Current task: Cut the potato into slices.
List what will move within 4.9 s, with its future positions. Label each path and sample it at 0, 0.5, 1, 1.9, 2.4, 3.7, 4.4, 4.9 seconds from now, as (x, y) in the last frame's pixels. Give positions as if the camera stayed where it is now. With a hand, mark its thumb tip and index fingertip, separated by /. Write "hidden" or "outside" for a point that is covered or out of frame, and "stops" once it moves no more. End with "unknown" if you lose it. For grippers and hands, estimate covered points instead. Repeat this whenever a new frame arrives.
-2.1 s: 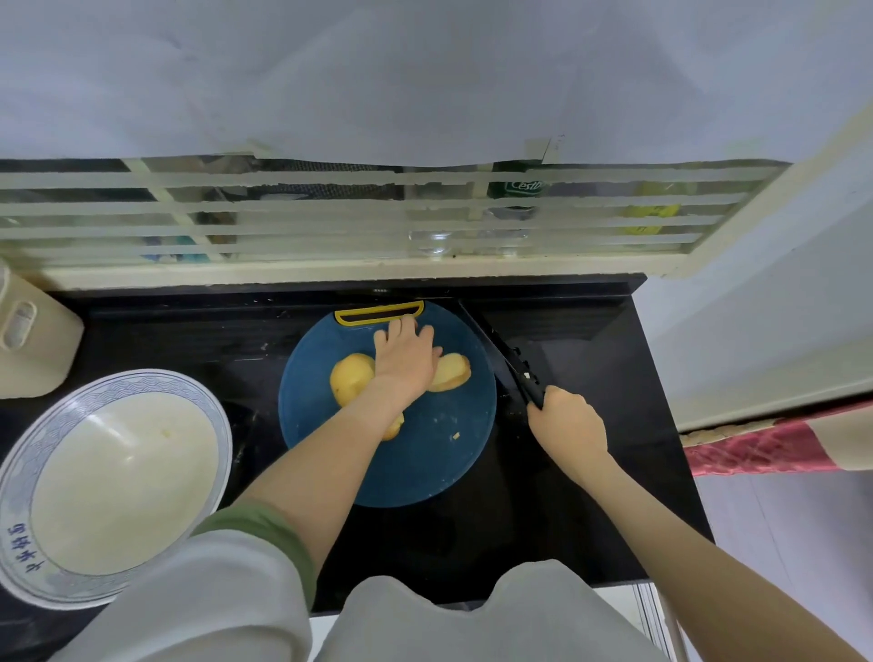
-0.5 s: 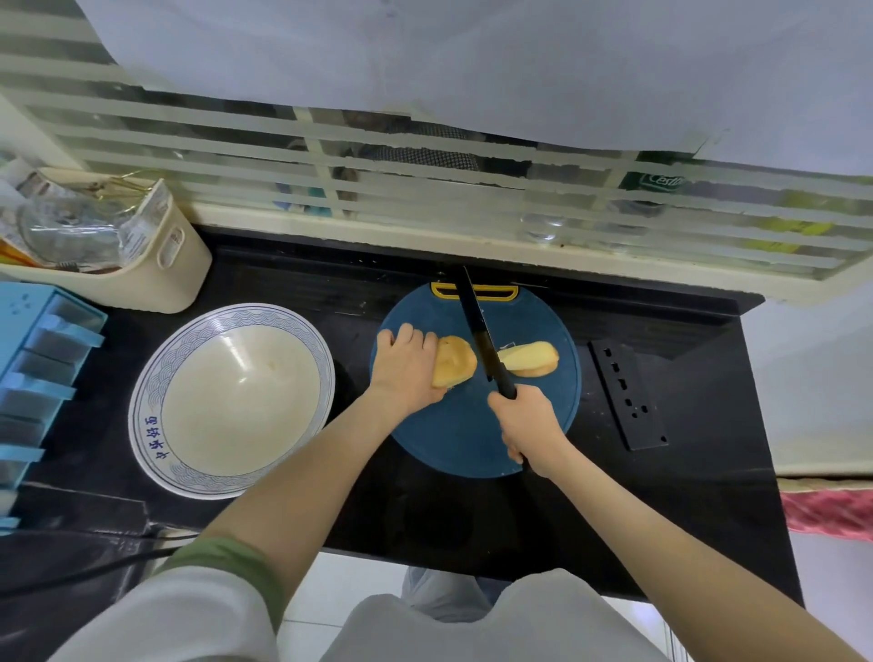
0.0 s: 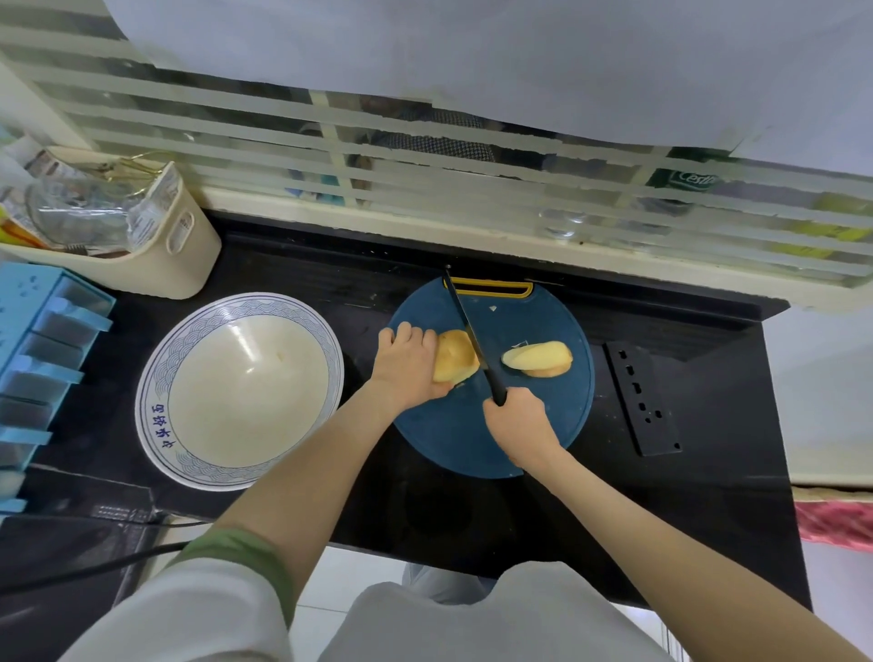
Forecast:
black kitchen knife: (472, 338) (480, 342) (473, 341) (471, 343) (515, 335) (545, 351) (493, 362) (520, 350)
large potato: (446, 358) (449, 357) (445, 358) (444, 358) (450, 352) (442, 353) (445, 362) (463, 364)
long pale potato slice: (537, 356) (537, 356) (537, 356) (537, 356) (537, 356) (543, 358) (541, 356) (555, 351)
small potato end piece: hidden hidden hidden (478, 351) (527, 340) (515, 347) (515, 347) (532, 341)
left hand: (456, 378)/(429, 334) (455, 380)/(433, 333) (455, 381)/(428, 335) (452, 380)/(429, 335) (478, 340)/(447, 299) (472, 373)/(424, 328) (458, 386)/(429, 335) (472, 388)/(447, 337)
right hand: (493, 405)/(496, 416) (495, 408)/(496, 419) (490, 403)/(494, 413) (489, 402)/(492, 413) (549, 389)/(559, 404) (572, 410)/(587, 429) (506, 420)/(517, 432) (522, 410)/(531, 421)

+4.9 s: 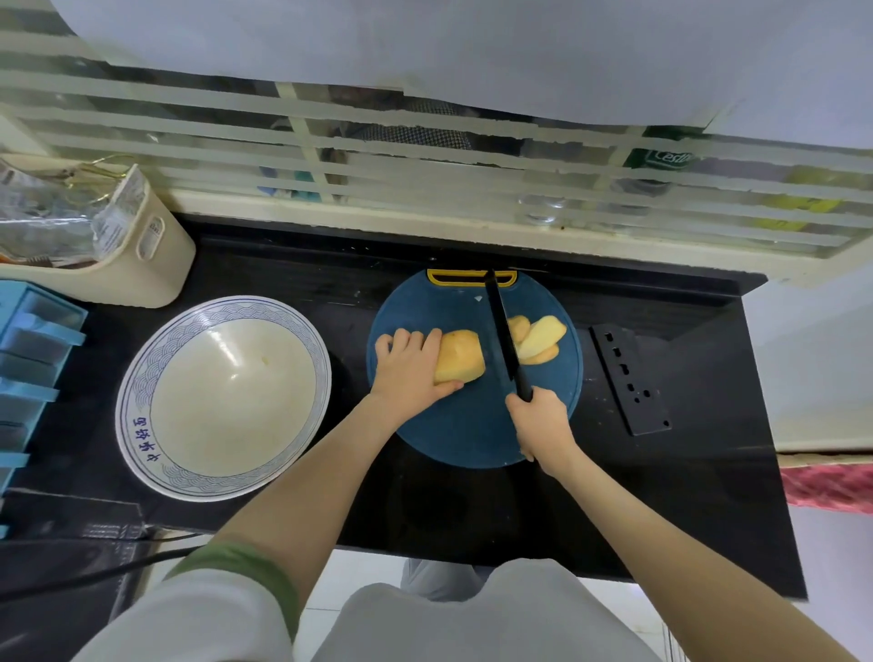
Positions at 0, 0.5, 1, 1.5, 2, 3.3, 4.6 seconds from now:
black kitchen knife: (507, 338) (477, 332) (471, 336) (475, 348) (495, 330) (464, 335) (465, 335)
left hand: (461, 380)/(434, 330) (459, 379)/(428, 327) (457, 377)/(429, 330) (456, 397)/(423, 350) (459, 379)/(428, 334) (459, 379)/(419, 342) (448, 378)/(409, 348)
right hand: (513, 398)/(522, 409) (487, 398)/(492, 412) (485, 402)/(490, 415) (487, 408)/(493, 418) (507, 393)/(513, 401) (489, 405)/(490, 413) (483, 404)/(492, 413)

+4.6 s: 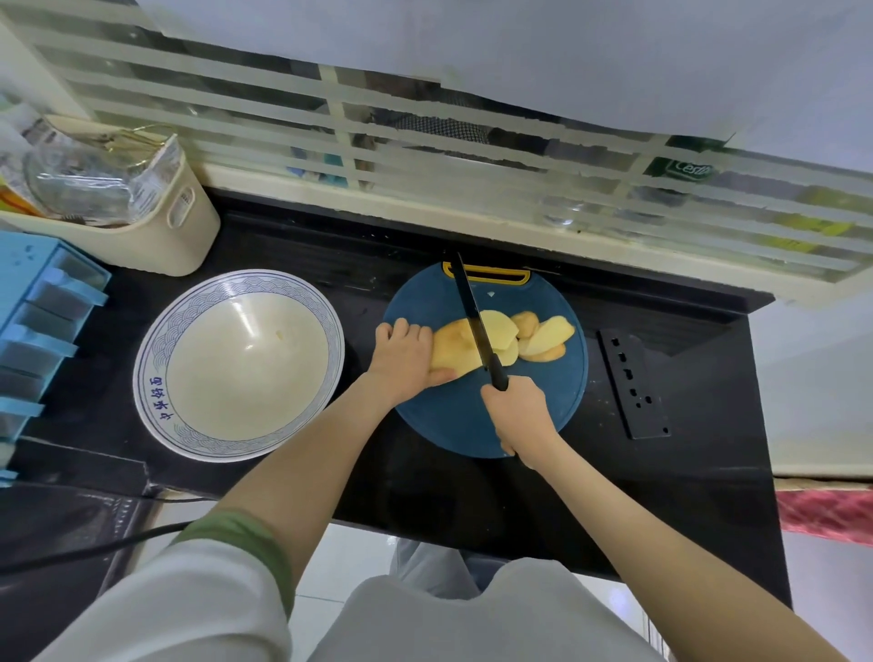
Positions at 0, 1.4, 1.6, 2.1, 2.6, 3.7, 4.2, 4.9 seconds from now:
black kitchen knife: (477, 325) (483, 342) (468, 320) (504, 308) (466, 344) (472, 324) (469, 328) (465, 335)
large potato: (449, 349) (437, 350) (445, 347) (448, 341) (421, 342) (449, 346) stops
round potato slice: hidden hidden hidden (492, 346) (493, 357) (529, 375) stops
left hand: (456, 368)/(420, 336) (447, 371)/(410, 345) (453, 379)/(408, 361) (455, 357)/(418, 328) (433, 358)/(396, 334) (457, 359)/(421, 330) (457, 360)/(425, 329) (459, 369)/(419, 347)
right hand: (490, 393)/(498, 402) (497, 405)/(506, 408) (483, 388)/(492, 394) (511, 373)/(515, 391) (476, 406)/(485, 413) (481, 390)/(490, 402) (481, 396)/(486, 407) (482, 406)/(484, 404)

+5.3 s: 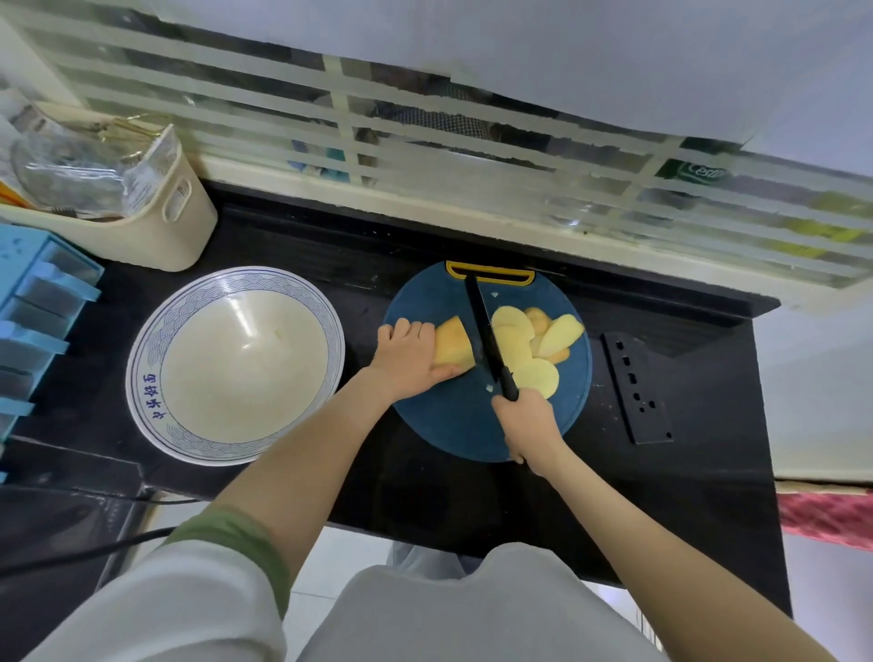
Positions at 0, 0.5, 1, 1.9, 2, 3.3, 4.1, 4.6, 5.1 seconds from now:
black kitchen knife: (488, 337) (462, 330) (464, 326) (460, 332) (461, 336) (467, 331) (461, 338) (482, 335) (465, 319)
round potato slice: hidden hidden hidden (464, 336) (470, 337) (490, 331) (490, 331) (498, 327) (490, 329)
round potato slice: hidden hidden hidden hidden hidden hidden (469, 340) (487, 357) (496, 360)
right hand: (500, 403)/(508, 410) (478, 394)/(488, 407) (480, 390)/(486, 406) (478, 397)/(485, 406) (479, 398)/(486, 405) (485, 397)/(493, 404) (479, 399)/(484, 408) (501, 404)/(514, 401) (486, 389)/(501, 387)

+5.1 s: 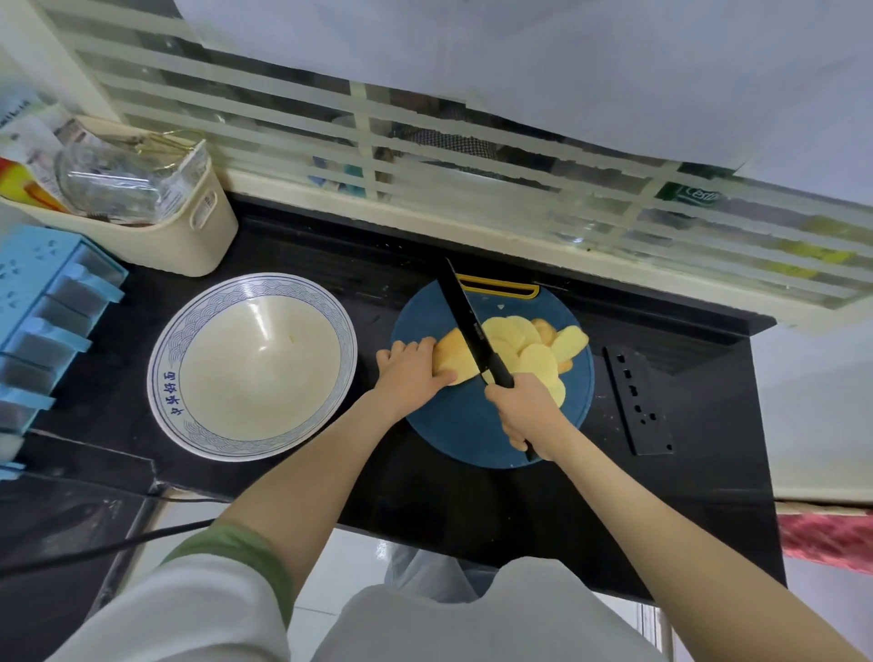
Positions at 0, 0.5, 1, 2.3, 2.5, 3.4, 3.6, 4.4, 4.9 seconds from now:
black kitchen knife: (473, 328) (466, 339) (464, 345) (475, 329) (492, 332) (563, 387) (552, 383) (475, 333) (468, 332)
large potato: (453, 356) (456, 358) (453, 359) (439, 358) (441, 356) (436, 344) (436, 345) (437, 351) (449, 351)
round potato slice: hidden hidden (470, 347) (482, 325) (501, 325) hidden hidden (540, 344) (540, 344)
left hand: (456, 366)/(434, 341) (455, 363)/(434, 339) (456, 364)/(434, 341) (441, 361)/(418, 345) (427, 353)/(421, 322) (552, 337)/(534, 360) (557, 312)/(559, 317) (441, 365)/(416, 336) (449, 358)/(434, 333)
right hand: (492, 396)/(507, 393) (486, 401)/(496, 410) (481, 410)/(490, 417) (489, 393)/(499, 408) (522, 381)/(533, 402) (602, 417)/(617, 418) (603, 416)/(617, 417) (491, 399)/(508, 405) (482, 392)/(495, 403)

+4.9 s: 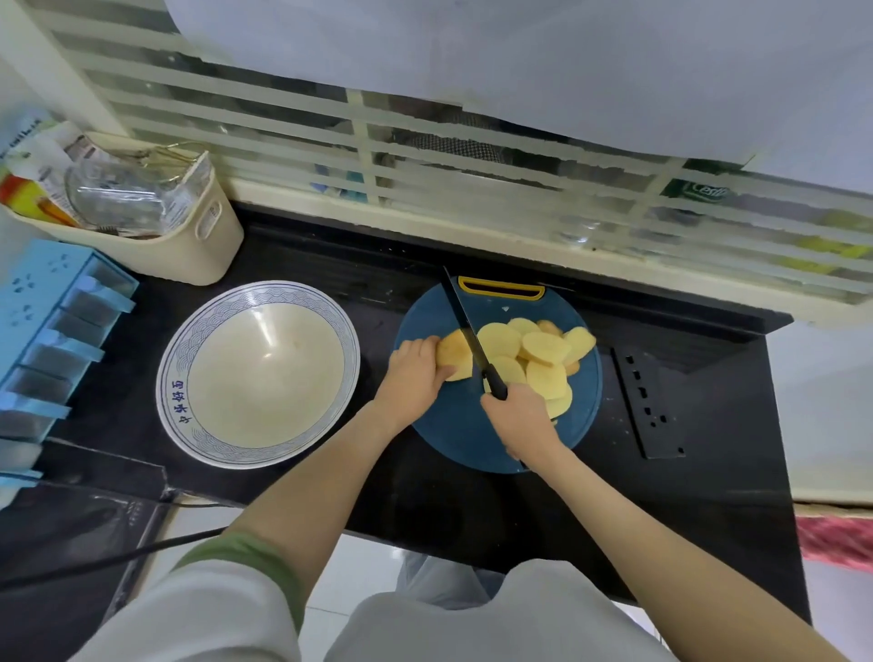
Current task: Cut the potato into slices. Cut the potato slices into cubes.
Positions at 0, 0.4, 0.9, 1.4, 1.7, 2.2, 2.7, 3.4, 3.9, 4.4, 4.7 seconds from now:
black kitchen knife: (471, 336) (448, 339) (452, 340) (452, 345) (450, 343) (450, 347) (477, 356) (461, 342) (449, 347) (449, 355) (479, 341)
large potato: (453, 355) (440, 354) (444, 352) (443, 353) (440, 352) (437, 351) (439, 361) (447, 356) (403, 362) (412, 366) (432, 362)
round potato slice: hidden hidden hidden (454, 343) (454, 343) (454, 343) (478, 335) (455, 347) (455, 347) (458, 340) (481, 321)
left hand: (453, 362)/(437, 337) (441, 359)/(424, 337) (441, 359)/(426, 335) (441, 360)/(428, 336) (439, 357)/(425, 331) (435, 355)/(424, 333) (437, 364)/(429, 335) (443, 361)/(429, 343) (400, 367)/(384, 355) (408, 373)/(396, 354) (429, 367)/(417, 343)
right hand: (486, 397)/(498, 407) (466, 402)/(478, 414) (468, 401)/(478, 413) (470, 409)/(478, 417) (470, 408)/(478, 413) (471, 408)/(481, 416) (495, 424)/(505, 419) (475, 411)/(490, 418) (465, 408)/(477, 415) (469, 411)/(479, 422) (491, 396)/(500, 406)

